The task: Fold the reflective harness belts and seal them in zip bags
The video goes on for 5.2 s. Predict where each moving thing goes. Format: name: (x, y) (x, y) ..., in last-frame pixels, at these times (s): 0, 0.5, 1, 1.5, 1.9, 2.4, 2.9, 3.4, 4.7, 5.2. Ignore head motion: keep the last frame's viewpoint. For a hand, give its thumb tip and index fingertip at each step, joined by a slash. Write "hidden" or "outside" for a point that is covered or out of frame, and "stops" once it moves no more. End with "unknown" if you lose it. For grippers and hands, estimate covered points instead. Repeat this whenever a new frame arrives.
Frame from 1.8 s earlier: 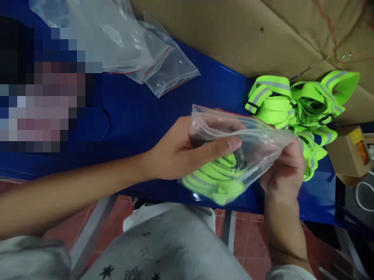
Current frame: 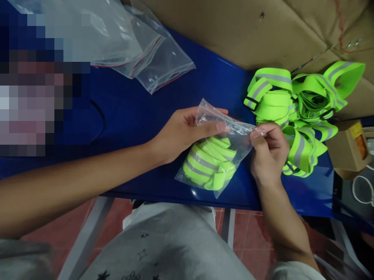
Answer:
clear zip bag with folded neon harness belt: (212, 154) (213, 159) (213, 163) (212, 167) (210, 170) (211, 170) (211, 173) (211, 175) (208, 98) (210, 89)
left hand: (230, 121)/(227, 117) (233, 136)/(229, 123) (234, 141)/(232, 131) (235, 140)/(229, 140) (234, 141)/(224, 144) (229, 135)/(222, 137) (228, 142)/(224, 144) (225, 141)/(228, 144) (182, 44)/(177, 6) (210, 117)/(216, 100)
right hand: (252, 132)/(253, 135) (246, 134)/(246, 138) (240, 138)/(241, 141) (231, 143)/(233, 142) (228, 144)/(230, 144) (231, 145)/(233, 146) (228, 148)/(230, 148) (228, 148)/(230, 148) (255, 127)/(257, 112) (248, 127)/(254, 114)

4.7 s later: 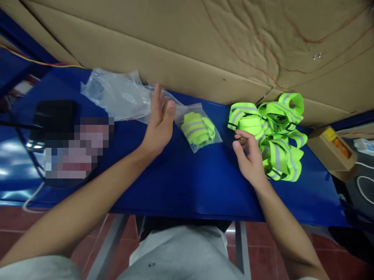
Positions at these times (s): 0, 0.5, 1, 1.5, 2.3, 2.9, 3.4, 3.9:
clear zip bag with folded neon harness belt: (198, 128) (199, 122) (198, 120) (196, 114) stops
neon reflective harness belt with black buckle: (245, 120) (245, 120) (245, 120) (246, 120) (213, 154) (221, 147) (229, 149) (226, 153)
left hand: (178, 106)/(174, 87) (201, 140)/(205, 129) (202, 145)/(205, 137) (206, 152)/(208, 143) (209, 157)/(209, 136) (214, 148)/(213, 148) (208, 150)/(224, 140) (216, 175)/(217, 172)
right hand: (235, 143)/(236, 132) (232, 144)/(235, 133) (234, 135)/(246, 117) (243, 119)/(253, 110) (207, 181)/(216, 139) (221, 153)/(231, 130) (234, 138)/(232, 132) (210, 206)/(208, 176)

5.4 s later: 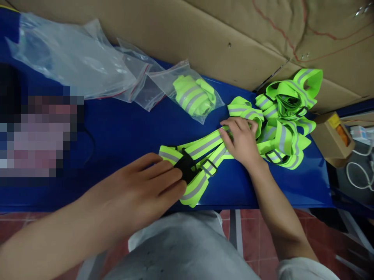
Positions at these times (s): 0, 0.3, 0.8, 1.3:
neon reflective harness belt with black buckle: (212, 149) (216, 151) (229, 140) (229, 123)
left hand: (168, 188)/(188, 190) (187, 171)/(195, 174) (202, 160)/(207, 150) (200, 149)/(203, 140)
right hand: (221, 130)/(220, 125) (222, 131)/(220, 125) (213, 184)/(209, 165) (203, 153)/(210, 133)

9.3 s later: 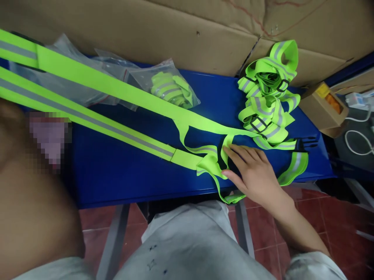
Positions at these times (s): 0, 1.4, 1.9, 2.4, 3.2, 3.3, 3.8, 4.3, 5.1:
neon reflective harness belt with black buckle: (202, 144) hidden (209, 149) (202, 142) (200, 145) (200, 145) (201, 138) (191, 142) (195, 151)

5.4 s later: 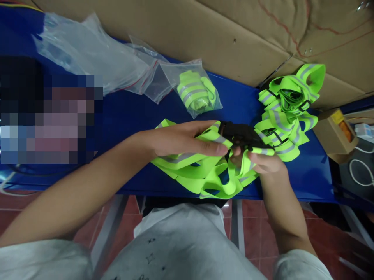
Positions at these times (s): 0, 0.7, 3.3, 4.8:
neon reflective harness belt with black buckle: (216, 158) (226, 162) (245, 118) outside
left hand: (235, 157)/(238, 148) (224, 161)/(216, 147) (351, 61)/(340, 25) unknown
right hand: (248, 155)/(234, 152) (281, 164)/(269, 162) outside (241, 91)/(227, 88)

